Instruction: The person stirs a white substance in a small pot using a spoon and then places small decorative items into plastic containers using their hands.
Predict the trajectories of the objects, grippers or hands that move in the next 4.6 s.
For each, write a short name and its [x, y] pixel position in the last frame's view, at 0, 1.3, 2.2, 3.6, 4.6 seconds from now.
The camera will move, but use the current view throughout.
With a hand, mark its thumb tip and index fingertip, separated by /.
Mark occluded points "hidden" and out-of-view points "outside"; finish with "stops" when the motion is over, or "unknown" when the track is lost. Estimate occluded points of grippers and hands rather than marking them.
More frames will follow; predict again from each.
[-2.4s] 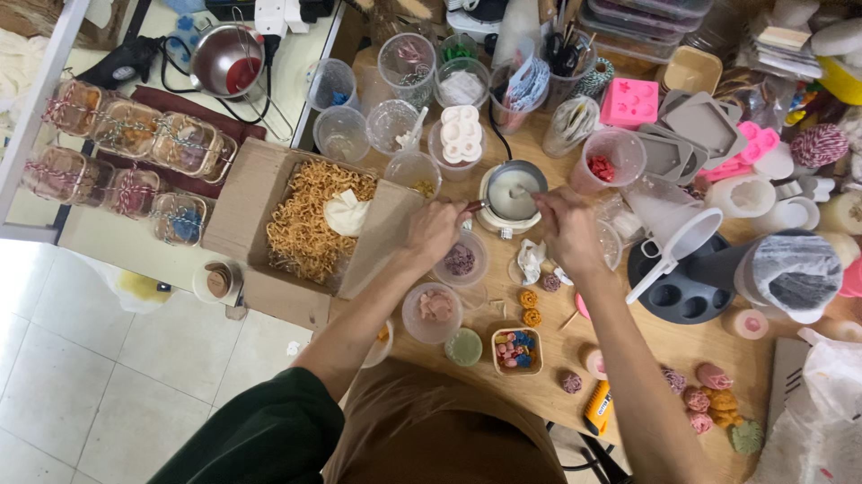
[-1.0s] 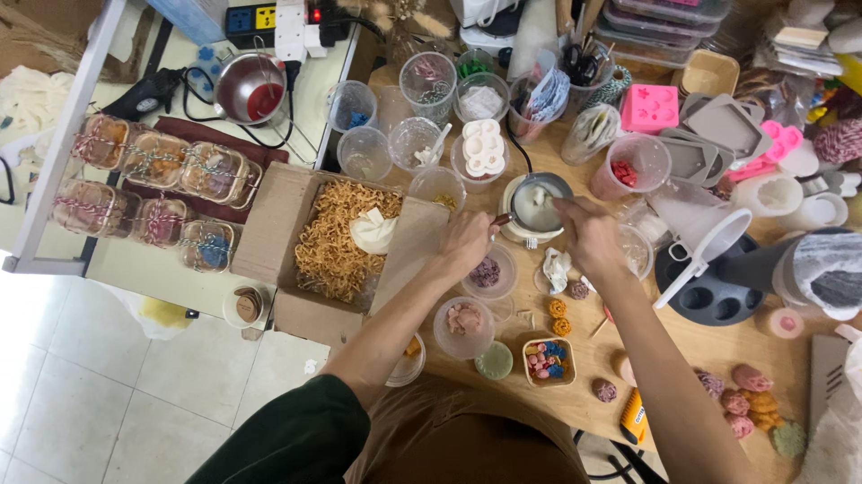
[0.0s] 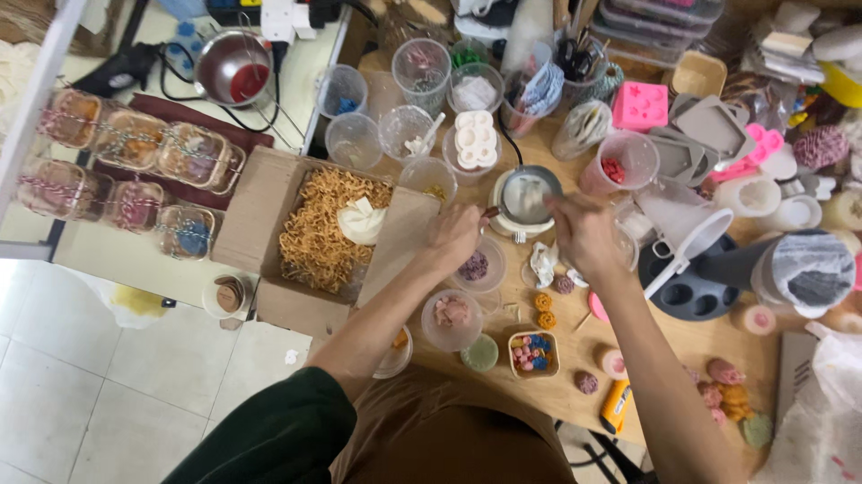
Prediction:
metal spoon: [540, 196] [546, 190] [536, 185] [521, 208] [511, 211]
right hand: [555, 208]/[549, 203] [561, 197]/[556, 189] [545, 195]/[543, 192] [532, 243]/[523, 222] [521, 240]/[513, 222]

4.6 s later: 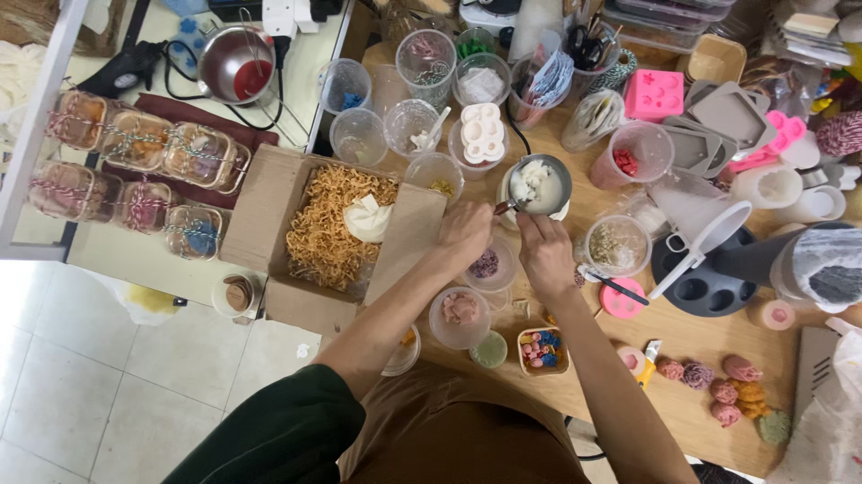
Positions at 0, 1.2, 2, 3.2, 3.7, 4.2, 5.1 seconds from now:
metal spoon: [519, 206] [539, 217] [564, 194] [539, 196] [555, 185] [553, 191] [569, 189]
right hand: [529, 235]/[520, 216] [564, 233]/[554, 222] [580, 195]/[575, 192] [550, 204]/[546, 194] [567, 177]/[562, 188] [564, 188]/[554, 192] [584, 172]/[580, 183]

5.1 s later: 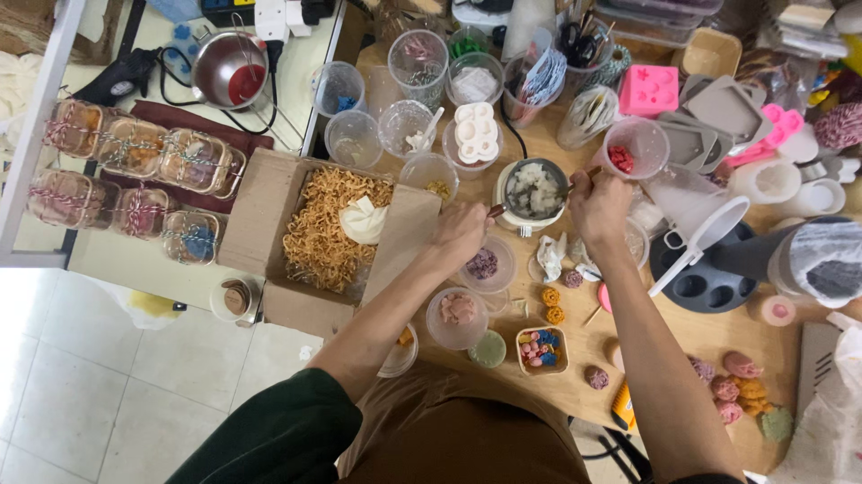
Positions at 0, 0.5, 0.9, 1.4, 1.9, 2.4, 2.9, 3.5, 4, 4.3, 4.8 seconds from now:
metal spoon: [566, 190] [568, 191] [566, 196] [562, 199] [554, 196] [546, 201] [562, 174] [570, 189] [544, 178] [541, 200] [539, 176]
right hand: [581, 173]/[577, 184] [591, 168]/[589, 178] [593, 175]/[581, 186] [582, 154]/[587, 169] [569, 182]/[566, 192] [564, 187]/[564, 199] [578, 172]/[575, 170] [594, 176]/[587, 181] [553, 180]/[548, 179] [554, 204]/[550, 200] [556, 160]/[546, 169]

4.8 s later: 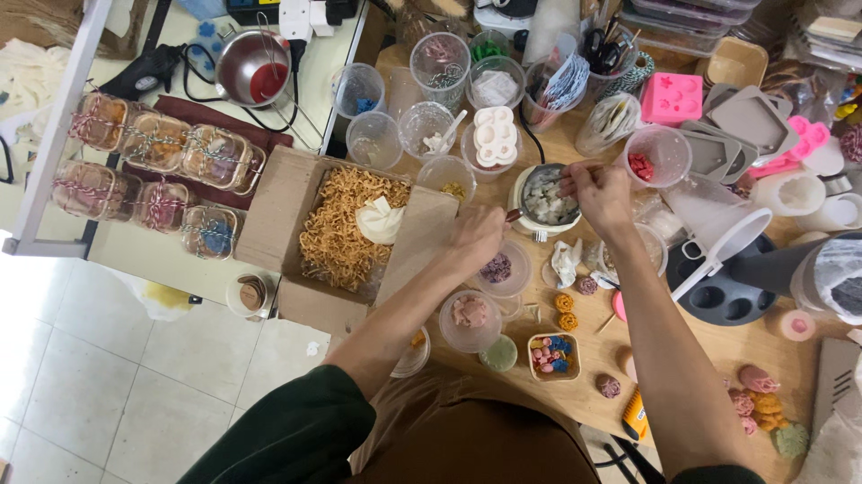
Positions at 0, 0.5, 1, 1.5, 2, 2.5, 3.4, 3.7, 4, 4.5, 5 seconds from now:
metal spoon: [558, 181] [566, 173] [567, 171] [572, 191] [590, 201] [572, 193] [561, 179] [554, 179] [540, 198] [565, 187] [569, 179]
left hand: [505, 225]/[497, 231] [498, 226]/[497, 226] [500, 218]/[500, 225] [499, 221]/[499, 222] [510, 222]/[499, 223] [508, 218]/[496, 223] [503, 223]/[501, 225] [502, 222]/[502, 226] [503, 217]/[501, 223] [503, 232]/[498, 227] [520, 210]/[517, 208]
right hand: [575, 165]/[565, 174] [597, 155]/[583, 163] [590, 152]/[581, 156] [586, 184]/[586, 186] [608, 205]/[609, 200] [586, 200]/[583, 190] [577, 154]/[573, 157] [562, 159]/[559, 161] [551, 196]/[545, 190] [588, 188]/[574, 180] [602, 183]/[594, 176]

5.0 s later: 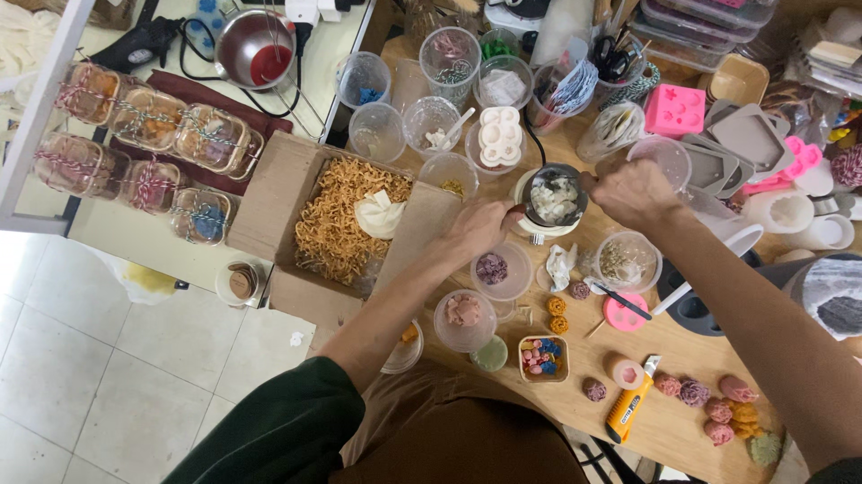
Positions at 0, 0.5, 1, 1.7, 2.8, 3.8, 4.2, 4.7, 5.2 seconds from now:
metal spoon: [572, 183] [592, 214] [577, 233] [553, 232] [579, 225] [567, 205] [580, 185] [579, 193] [566, 201]
left hand: [523, 212]/[519, 209] [521, 217]/[511, 219] [522, 222]/[510, 224] [508, 224]/[505, 229] [514, 216]/[513, 215] [514, 217]/[508, 215] [515, 217]/[512, 213] stops
right hand: [605, 189]/[597, 182] [616, 232]/[606, 220] [589, 237]/[584, 233] [569, 238]/[562, 238] [591, 233]/[592, 230] [571, 213]/[573, 207] [589, 188]/[595, 184] [587, 193]/[587, 189] [581, 202]/[581, 198]

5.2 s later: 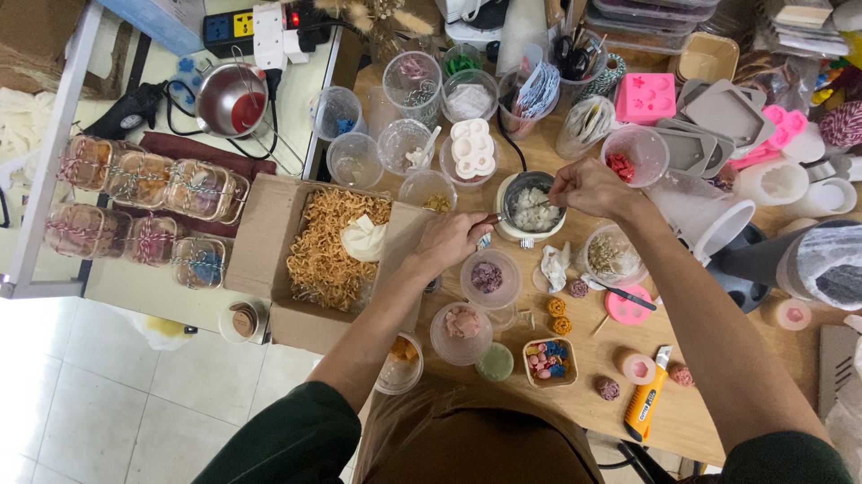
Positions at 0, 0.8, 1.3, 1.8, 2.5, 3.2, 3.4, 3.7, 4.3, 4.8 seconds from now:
right hand: [556, 202]/[555, 199] [550, 198]/[548, 193] [559, 199]/[554, 195] [553, 206]/[551, 201] [577, 209]/[575, 203] [555, 195]/[556, 194] [549, 199]/[552, 197] [561, 189]/[558, 188] [558, 201]/[553, 198] [558, 198]/[556, 195]

